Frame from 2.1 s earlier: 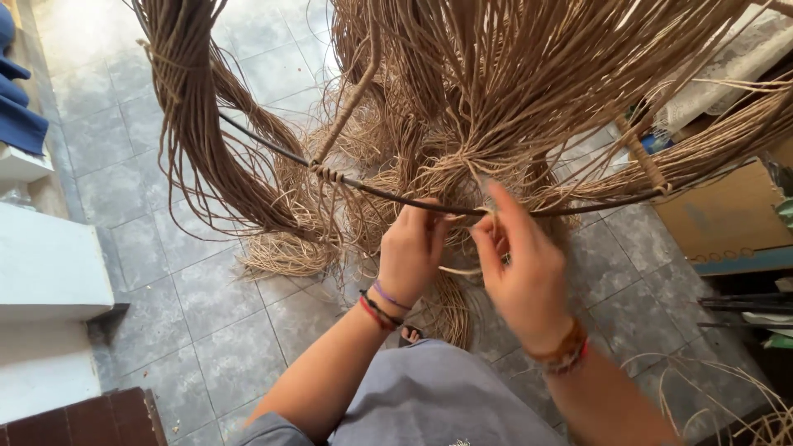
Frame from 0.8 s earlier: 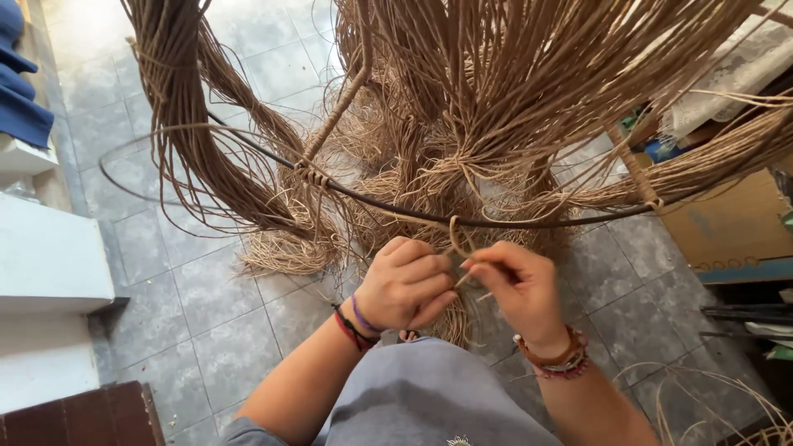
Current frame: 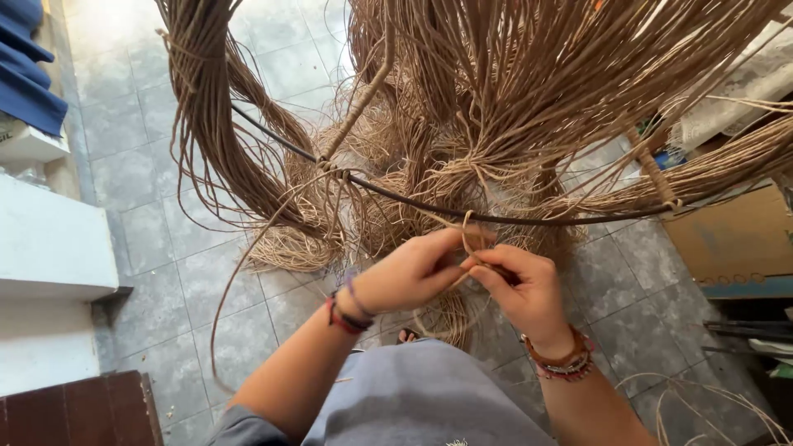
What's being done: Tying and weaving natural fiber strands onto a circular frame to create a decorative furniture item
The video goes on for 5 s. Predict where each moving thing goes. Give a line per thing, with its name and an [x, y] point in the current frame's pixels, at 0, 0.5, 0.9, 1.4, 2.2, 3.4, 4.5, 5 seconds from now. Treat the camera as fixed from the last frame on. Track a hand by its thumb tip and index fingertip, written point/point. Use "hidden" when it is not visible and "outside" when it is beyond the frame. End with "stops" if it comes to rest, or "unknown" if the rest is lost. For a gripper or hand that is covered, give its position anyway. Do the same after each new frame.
tan fiber strand: [466, 248] [463, 250] [470, 250] [458, 254] [455, 257] [448, 253] [437, 237] [437, 220]
left hand: [470, 270]/[483, 238] [468, 279]/[457, 285] [463, 275]/[462, 280] [475, 280]/[468, 267] [452, 291]/[449, 305] [416, 161]/[409, 207] [395, 288]/[405, 319] [425, 223]/[450, 208]
right hand: [467, 264]/[467, 262] [469, 265]/[465, 268] [482, 259]/[474, 263] [464, 268]/[469, 260] [460, 267]/[467, 259] [464, 259]/[460, 256] [435, 258]/[421, 266] [461, 229]/[465, 217]

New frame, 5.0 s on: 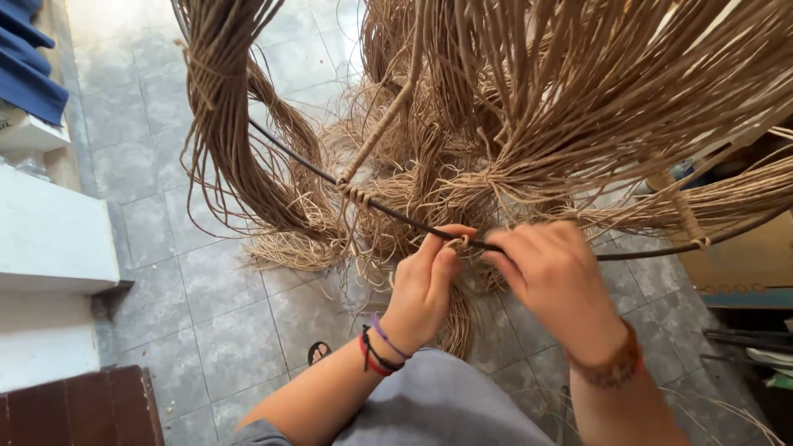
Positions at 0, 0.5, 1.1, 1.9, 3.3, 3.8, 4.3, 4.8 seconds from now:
tan fiber strand: [458, 245] [456, 254] [384, 226] hidden hidden hidden hidden hidden
left hand: [447, 249]/[471, 232] [484, 270]/[481, 250] [385, 236]/[393, 233] outside outside outside outside outside
right hand: [483, 256]/[487, 242] [490, 263]/[497, 254] [493, 255]/[497, 251] outside outside outside outside outside

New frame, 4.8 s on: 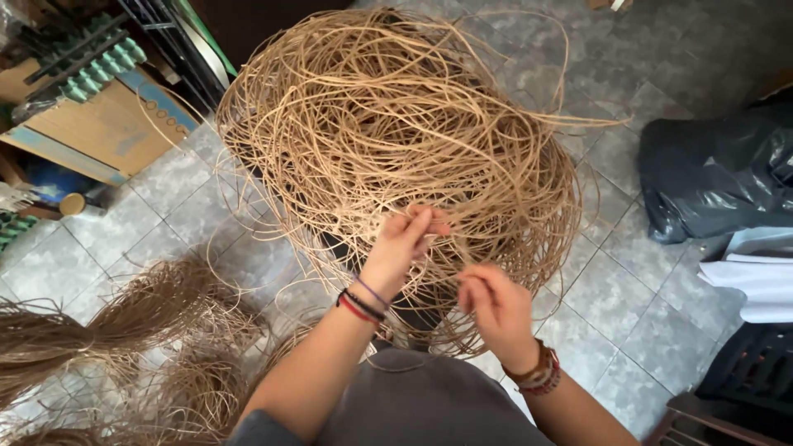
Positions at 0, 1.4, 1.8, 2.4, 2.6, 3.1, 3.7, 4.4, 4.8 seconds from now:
tan fiber strand: [456, 244] [389, 225] [440, 210] [440, 202] [403, 217] [445, 195] [471, 174] [466, 196] [488, 185]
left hand: [428, 211]/[444, 216] [313, 229]/[329, 231] [438, 214]/[421, 209] [443, 211]/[431, 224] [364, 227]/[355, 235] [424, 207]/[418, 232] [470, 179]/[467, 187] [454, 215]/[463, 213] [498, 190]/[483, 204]
right hand: [470, 276]/[458, 276] [460, 202]/[461, 207] [441, 213]/[446, 209] [440, 213]/[446, 209] [448, 203]/[452, 202] [470, 187]/[472, 185] [474, 184]/[473, 180] [471, 186]/[473, 187] [474, 192]/[476, 193]

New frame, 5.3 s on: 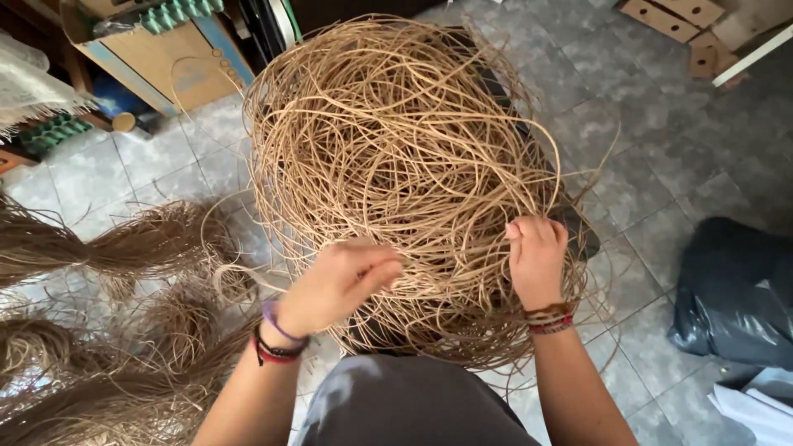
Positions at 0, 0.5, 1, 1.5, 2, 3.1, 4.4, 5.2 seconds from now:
tan fiber strand: [446, 250] [490, 245] [480, 257] [460, 268] [406, 293] outside outside outside
left hand: [400, 265]/[410, 274] [498, 255]/[484, 264] [483, 273]/[444, 274] [440, 290]/[415, 301] [373, 322]/[345, 340] outside outside outside
right hand: [513, 223]/[517, 236] [489, 235]/[497, 233] [503, 230]/[504, 235] [491, 238]/[487, 236] [446, 266]/[448, 262] outside outside outside

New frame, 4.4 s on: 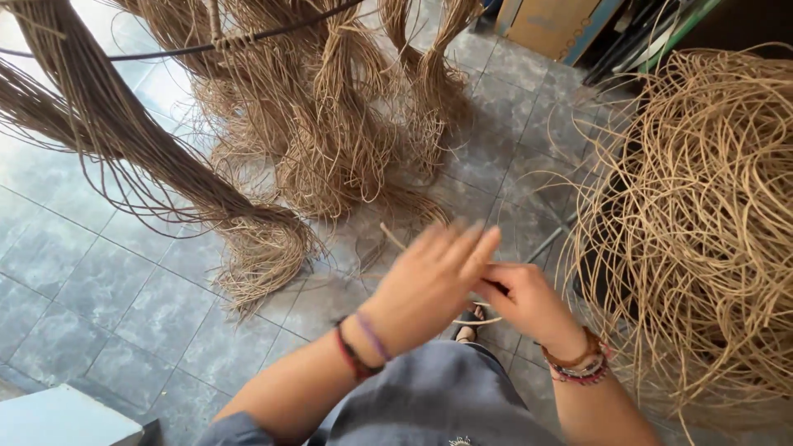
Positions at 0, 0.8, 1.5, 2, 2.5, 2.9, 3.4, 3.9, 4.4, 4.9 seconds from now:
tan fiber strand: [477, 282] [446, 233] [405, 200] [402, 154] [375, 131] [361, 129] [343, 66] [315, 23] [368, 51] [373, 26]
left hand: [465, 303]/[499, 230] [378, 242]/[381, 246] [383, 242]/[364, 157] [410, 188]/[375, 111] [332, 147]/[331, 151] [306, 148]/[311, 145] [363, 108]/[370, 98] [350, 59]/[323, 30] [386, 98]/[385, 112] outside
right hand: [474, 285]/[468, 283] [517, 251]/[506, 255] [439, 194]/[438, 203] [421, 138]/[423, 146] [422, 115]/[420, 127] [412, 119]/[429, 128] [381, 40]/[360, 40] [336, 5]/[351, 12] [394, 56]/[378, 54] [384, 42]/[381, 27]

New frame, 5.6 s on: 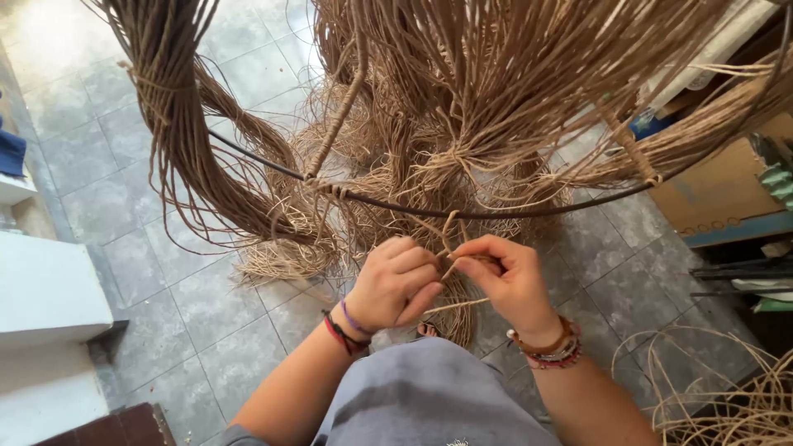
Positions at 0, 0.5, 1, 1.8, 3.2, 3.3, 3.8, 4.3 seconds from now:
tan fiber strand: [449, 254] [450, 257] [445, 258] [443, 246] [436, 245] [433, 251] [423, 250] [430, 246]
left hand: [440, 285]/[428, 286] [458, 277]/[454, 292] [446, 355]/[431, 363] [459, 263]/[461, 291] [445, 264]/[458, 270] [447, 261]/[457, 269] [396, 241]/[410, 235] [421, 263]/[428, 240]
right hand: [457, 260]/[456, 257] [456, 257]/[456, 251] [459, 257]/[453, 240] [461, 252]/[448, 239] [448, 254]/[439, 244] [448, 251]/[439, 242] [446, 253]/[436, 244] [445, 255]/[436, 252]

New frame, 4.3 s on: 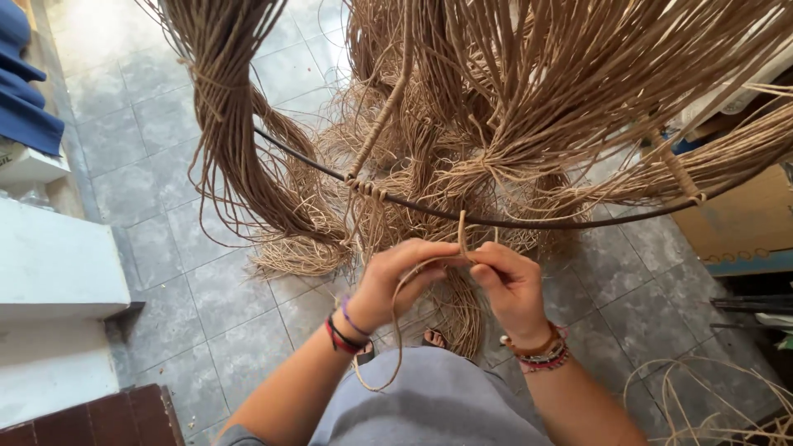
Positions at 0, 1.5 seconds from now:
left hand: [450, 270]/[459, 247] [419, 315]/[444, 322]
right hand: [473, 264]/[463, 260] [458, 256]/[424, 233]

